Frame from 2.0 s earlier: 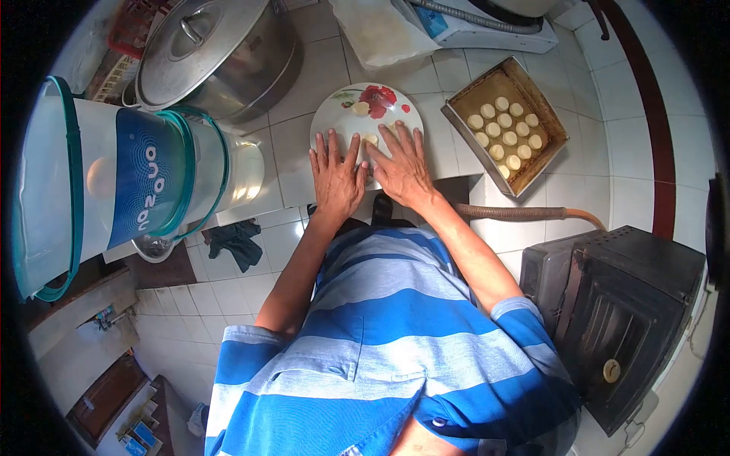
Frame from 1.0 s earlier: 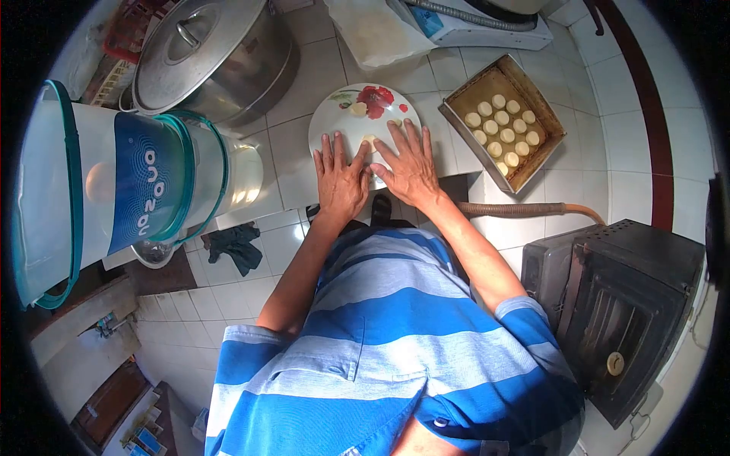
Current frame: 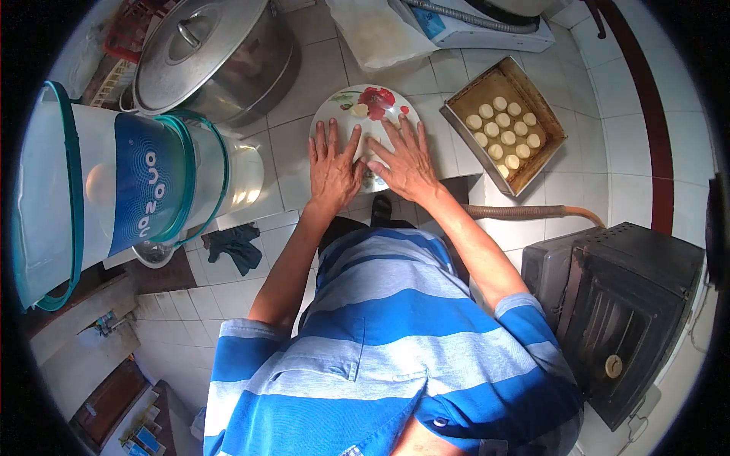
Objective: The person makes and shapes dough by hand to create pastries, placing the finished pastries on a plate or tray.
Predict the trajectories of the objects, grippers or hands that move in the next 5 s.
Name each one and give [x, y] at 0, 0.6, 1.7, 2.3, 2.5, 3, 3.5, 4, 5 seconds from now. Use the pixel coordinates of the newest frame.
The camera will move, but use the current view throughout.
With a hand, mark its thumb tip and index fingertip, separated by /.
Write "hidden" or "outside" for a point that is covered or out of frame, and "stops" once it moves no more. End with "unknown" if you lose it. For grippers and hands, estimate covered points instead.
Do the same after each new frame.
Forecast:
left hand: [362, 159]/[359, 127] [368, 167]/[368, 140] [370, 171]/[366, 144] [371, 168]/[364, 141] [375, 175]/[368, 148] [375, 174]/[368, 149] [368, 165]/[361, 137] [369, 166]/[363, 139] [373, 168]/[362, 141]
right hand: [369, 165]/[371, 140] [377, 162]/[377, 140] [378, 168]/[379, 145] [381, 163]/[383, 141] [381, 168]/[384, 146] [380, 170]/[383, 147] [375, 168]/[376, 145] [378, 159]/[377, 137] [389, 159]/[384, 144]

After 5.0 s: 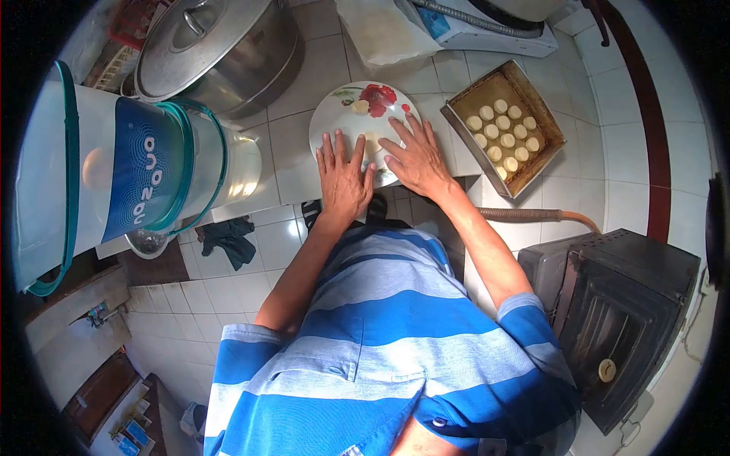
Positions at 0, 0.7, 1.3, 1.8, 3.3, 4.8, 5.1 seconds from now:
left hand: [373, 164]/[362, 137] [380, 172]/[373, 150] [377, 176]/[371, 152] [373, 172]/[364, 148] [373, 157]/[365, 133] [381, 175]/[375, 148] [378, 178]/[371, 153]
right hand: [388, 157]/[384, 141] [387, 162]/[385, 145] [387, 164]/[387, 145] [383, 172]/[380, 152] [384, 155]/[380, 135] [392, 165]/[387, 148] [389, 171]/[385, 154]

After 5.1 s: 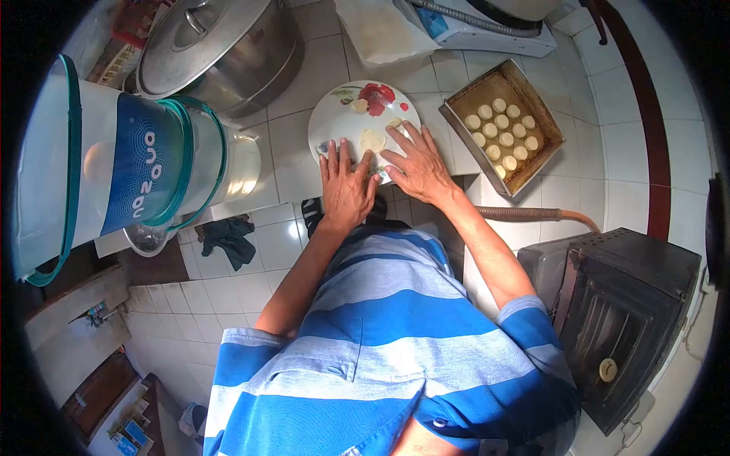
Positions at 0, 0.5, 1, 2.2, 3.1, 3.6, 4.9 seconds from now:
white paper towel: [383, 26] [383, 26] [383, 26] [378, 115] [344, 183] stops
left hand: [376, 176]/[370, 151] [370, 171]/[362, 146] [369, 160]/[361, 134] [338, 85]/[343, 88] [313, 165]/[323, 160] [313, 167]/[321, 166] [309, 166]/[316, 166]
right hand: [388, 169]/[383, 152] [386, 166]/[382, 145] [385, 158]/[384, 137] [444, 68]/[444, 53] [404, 35]/[398, 35] [406, 36]/[394, 27] [385, 31]/[367, 17]

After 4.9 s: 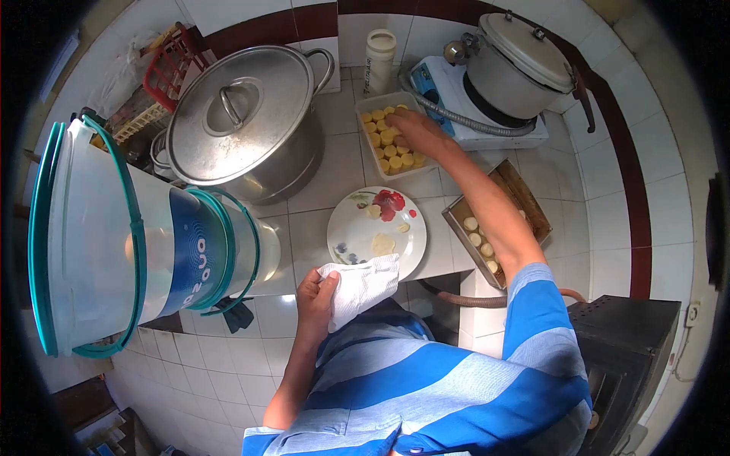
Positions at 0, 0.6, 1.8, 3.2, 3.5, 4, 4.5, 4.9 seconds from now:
white paper towel: [362, 287] [360, 285] [402, 143] [395, 133] stops
yellow filling round: hidden hidden [475, 188] [419, 233] [386, 213] stops
yellow filling round: hidden hidden [484, 194] [428, 237] [418, 228] [401, 212] [390, 245] [384, 246]
left hand: [334, 273]/[339, 272] [332, 272]/[337, 270] [370, 104]/[371, 102] [400, 143]/[403, 108] [367, 211]/[357, 188] [361, 260]/[355, 241] [359, 269]/[353, 253] [364, 276]/[358, 259]
right hand: [400, 140]/[385, 123] [395, 144]/[377, 130] [470, 197]/[480, 179] [420, 240]/[421, 225] [387, 214]/[379, 202] [397, 219]/[393, 202] [389, 253]/[387, 237] [382, 253]/[380, 237]

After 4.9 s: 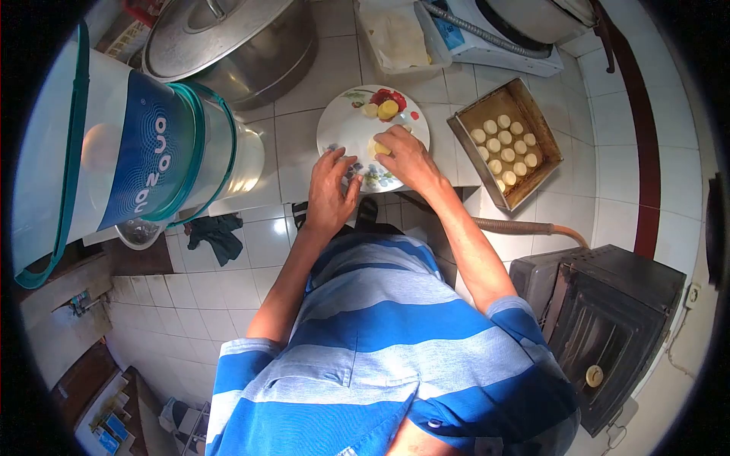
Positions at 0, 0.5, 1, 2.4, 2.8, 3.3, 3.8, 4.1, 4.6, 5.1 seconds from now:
left hand: [357, 178]/[352, 159] [364, 177]/[360, 157] [366, 175]/[361, 154] [381, 178]/[374, 143] [360, 150]/[354, 133] [367, 143]/[363, 134] [370, 144]/[367, 133] [371, 142]/[371, 136] [367, 145]/[371, 139] [361, 151]/[363, 136]

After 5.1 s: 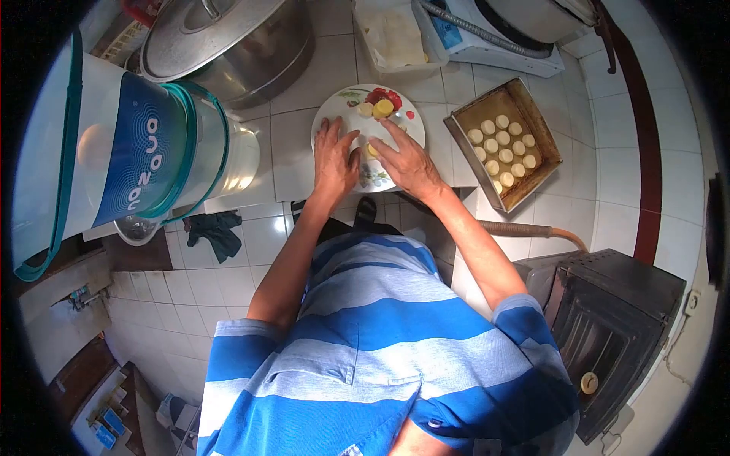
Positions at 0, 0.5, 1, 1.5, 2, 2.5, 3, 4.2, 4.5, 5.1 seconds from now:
pale flat dough piece: [371, 150] [375, 150] [375, 151] [371, 152] [374, 151] [376, 151] [377, 148] [381, 149] [387, 152] [379, 144]
left hand: [356, 151]/[358, 135] [357, 151]/[363, 140] [360, 149]/[362, 140] [358, 155]/[360, 141] [361, 152]/[364, 145] [361, 157]/[359, 134] [374, 158]/[366, 131] [377, 151]/[372, 139] [388, 159]/[385, 146] [379, 132]/[377, 128]
right hand: [381, 159]/[373, 139] [382, 159]/[379, 131] [383, 157]/[378, 134] [386, 157]/[375, 140] [386, 157]/[380, 134] [386, 153]/[377, 139] [392, 150]/[380, 140] [416, 158]/[410, 141] stops

